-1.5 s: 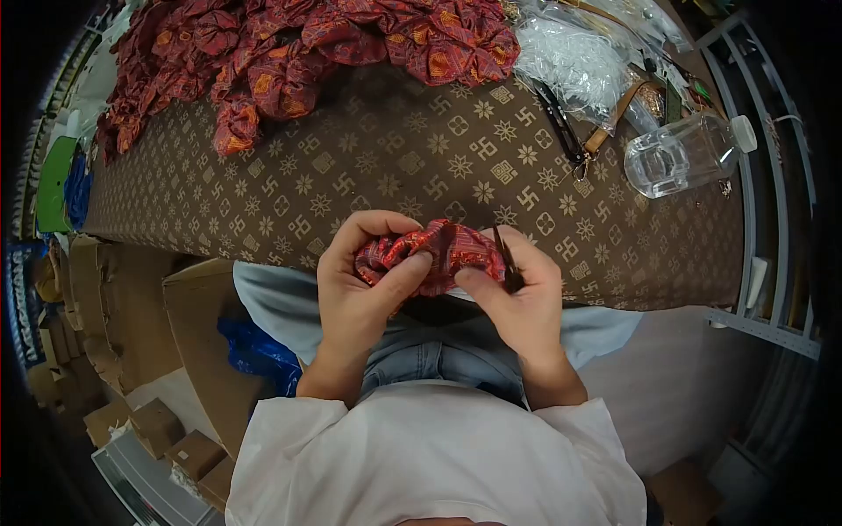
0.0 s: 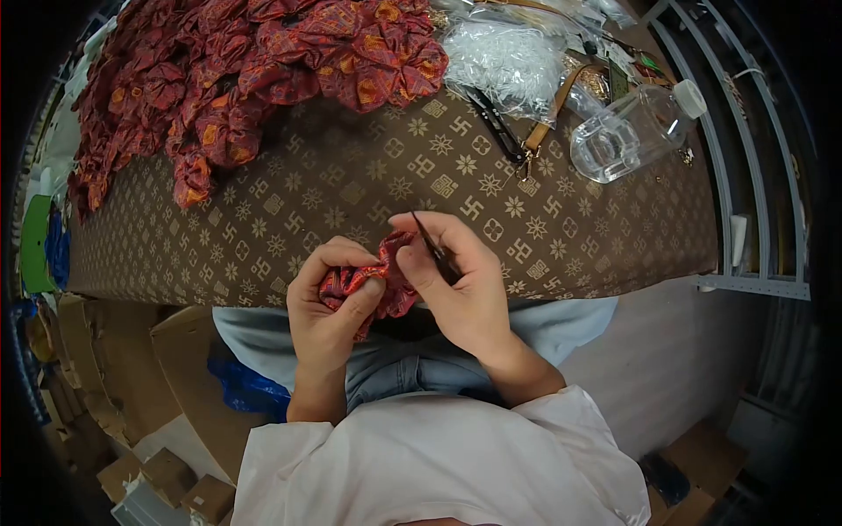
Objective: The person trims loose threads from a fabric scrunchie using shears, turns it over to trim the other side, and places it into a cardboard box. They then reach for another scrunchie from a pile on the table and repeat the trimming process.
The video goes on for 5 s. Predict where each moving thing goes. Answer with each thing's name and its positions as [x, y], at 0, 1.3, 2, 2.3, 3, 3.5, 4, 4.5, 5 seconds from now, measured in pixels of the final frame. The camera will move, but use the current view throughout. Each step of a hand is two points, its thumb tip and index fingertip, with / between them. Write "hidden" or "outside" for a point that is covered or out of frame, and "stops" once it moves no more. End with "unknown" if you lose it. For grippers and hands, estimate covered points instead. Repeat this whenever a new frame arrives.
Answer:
red patterned scrunchie: [378, 281] hidden [364, 268] [367, 274] [388, 283] [378, 254] [409, 232] [429, 237] [378, 266]
black thread shears: [437, 250] hidden [459, 241] [439, 272] [470, 211] [488, 239] [495, 224] [506, 210] [444, 218]

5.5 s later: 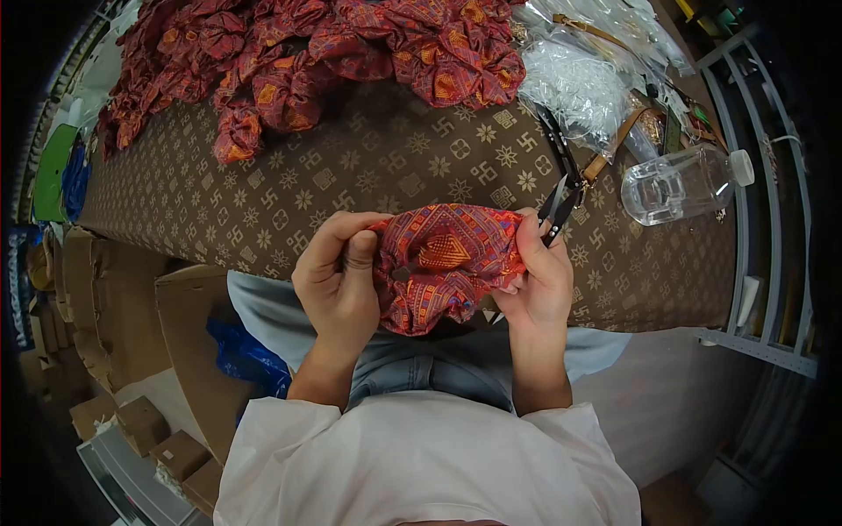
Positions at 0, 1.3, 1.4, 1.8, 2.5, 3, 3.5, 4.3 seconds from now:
red patterned scrunchie: [445, 266] [472, 267] [465, 259] [455, 267] [448, 276] [449, 267] [466, 236] [447, 240]
black thread shears: [556, 210] [560, 213] [555, 218] [546, 239] [533, 208] [554, 218] [543, 209] [527, 202]
left hand: [371, 226]/[385, 220] [430, 287]/[425, 227] [436, 269]/[424, 208] [438, 261]/[424, 211] [407, 241]/[420, 221] [392, 244]/[416, 196] [427, 260]/[410, 189] [359, 244]/[357, 200]
right hand: [525, 220]/[519, 235] [537, 217]/[516, 226] [529, 224]/[510, 231] [493, 241]/[507, 225] [524, 218]/[516, 227] [523, 231]/[513, 234] [481, 233]/[491, 203] [514, 239]/[507, 224]

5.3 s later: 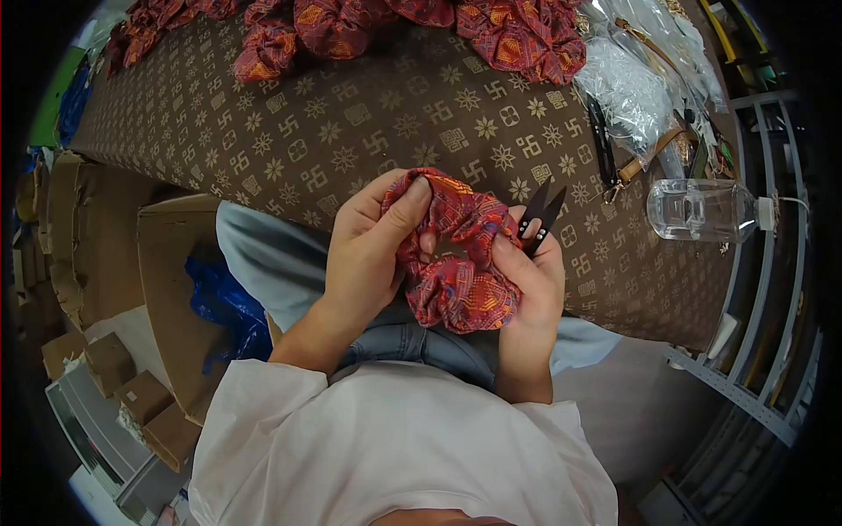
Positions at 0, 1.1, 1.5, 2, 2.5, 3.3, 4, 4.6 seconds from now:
red patterned scrunchie: [454, 250] [489, 226] [173, 257] [231, 325] hidden hidden hidden hidden
red patterned scrunchie: [266, 54] [266, 54] [266, 54] [266, 54] [266, 54] [465, 211] [442, 249] [444, 228]
black thread shears: [539, 217] [531, 208] [542, 180] [536, 176] [544, 184] [571, 191] [525, 209] [554, 204]
left hand: [417, 182]/[437, 189] [474, 296]/[475, 179] [174, 264]/[147, 263] [201, 328]/[207, 353] [197, 140]/[191, 115] [388, 197]/[413, 174] [460, 251]/[462, 173] [410, 187]/[434, 173]
right hand: [498, 241]/[493, 223] [501, 216]/[493, 195] [518, 183]/[491, 180] [515, 175]/[494, 184] [517, 185]/[498, 210] [528, 199]/[513, 177] [509, 226]/[487, 203] [515, 218]/[502, 206]

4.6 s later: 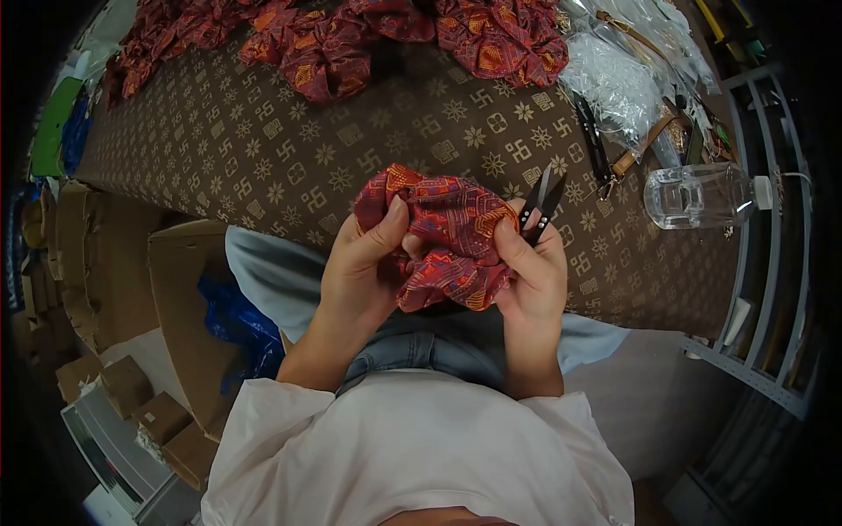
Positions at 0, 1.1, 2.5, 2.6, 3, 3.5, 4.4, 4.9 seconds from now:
red patterned scrunchie: [441, 238] [427, 238] [443, 282] [447, 274] [444, 247] [436, 238] [423, 240] [412, 235]
black thread shears: [541, 206] [501, 225] [510, 224] [518, 224] [517, 248] [546, 200] [526, 205] [506, 251]
left hand: [398, 203]/[421, 187] [407, 189]/[415, 196] [447, 236]/[456, 215] [464, 274]/[466, 214] [441, 229]/[433, 210] [367, 170]/[383, 181] [377, 166]/[391, 187] [371, 167]/[390, 188]
right hand: [503, 223]/[491, 213] [458, 243]/[469, 224] [493, 253]/[482, 249] [498, 248]/[483, 242] [442, 273]/[491, 238] [513, 220]/[510, 216] [471, 221]/[472, 206] [456, 250]/[473, 237]

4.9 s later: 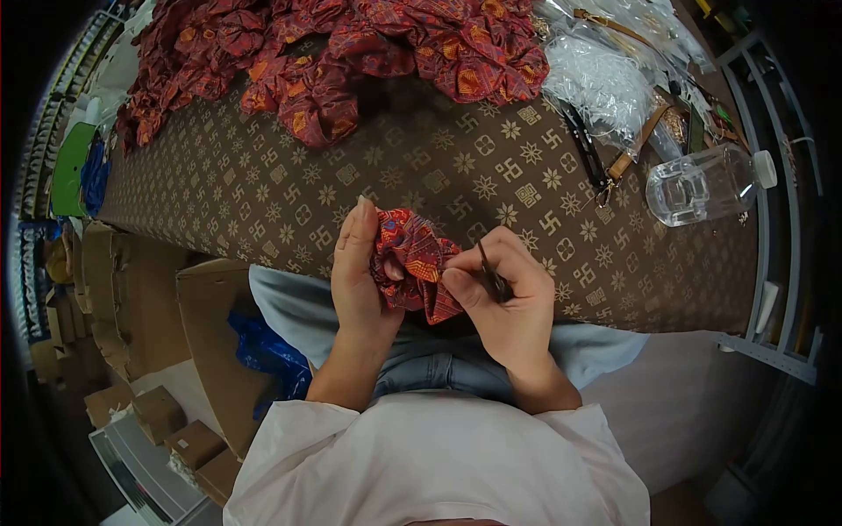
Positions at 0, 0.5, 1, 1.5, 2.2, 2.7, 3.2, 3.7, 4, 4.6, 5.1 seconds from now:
red patterned scrunchie: [416, 263] [427, 254] [440, 279] [447, 287] [457, 298] [461, 300] [458, 295] [462, 289] [452, 265] [464, 289] [449, 254]
black thread shears: [492, 274] [565, 266] [522, 233] [517, 230] [530, 243] [526, 243] [542, 265] [548, 256] [525, 259] [525, 235] [507, 250]
left hand: [359, 207]/[378, 224] [363, 210]/[384, 229] [392, 215]/[422, 250] [406, 225]/[433, 244] [447, 275]/[456, 265] [453, 286]/[459, 274] [457, 293]/[461, 273] [459, 298]/[459, 263] [456, 272]/[445, 247] [453, 303]/[459, 258] [447, 270]/[449, 227]
right hand: [443, 277]/[459, 263] [510, 262]/[513, 269] [495, 261]/[484, 258] [505, 256]/[489, 250] [501, 260]/[496, 280] [496, 260]/[492, 279] [495, 283]/[491, 277] [506, 270]/[497, 265] [473, 278]/[488, 253] [515, 268]/[495, 246] [463, 287]/[481, 244]

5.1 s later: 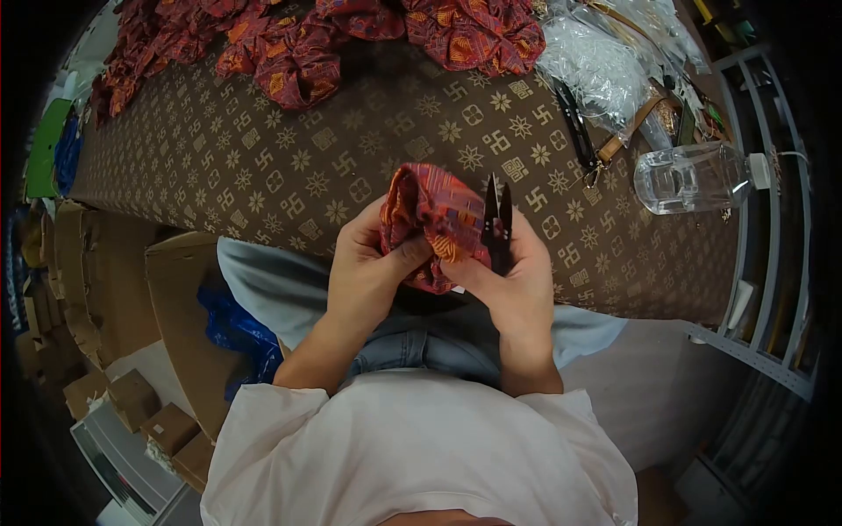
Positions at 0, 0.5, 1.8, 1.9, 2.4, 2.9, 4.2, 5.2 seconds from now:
red patterned scrunchie: [434, 225] [458, 265] [455, 258] [457, 258] [466, 255] [448, 281] [468, 271] [453, 275]
black thread shears: [497, 224] [543, 212] [537, 198] [529, 197] [531, 205] [482, 205] [561, 206] [544, 217]
left hand: [431, 242]/[434, 197] [432, 246]/[426, 218] [409, 246]/[420, 198] [414, 249]/[424, 196] [425, 254]/[445, 216] [419, 234]/[430, 251] [428, 238]/[443, 209] [401, 221]/[416, 213]
right hand: [450, 261]/[468, 216] [507, 254]/[489, 224] [523, 212]/[502, 210] [524, 212]/[509, 208] [523, 216]/[501, 213] [487, 230]/[471, 243] [544, 234]/[523, 207] [508, 271]/[489, 225]

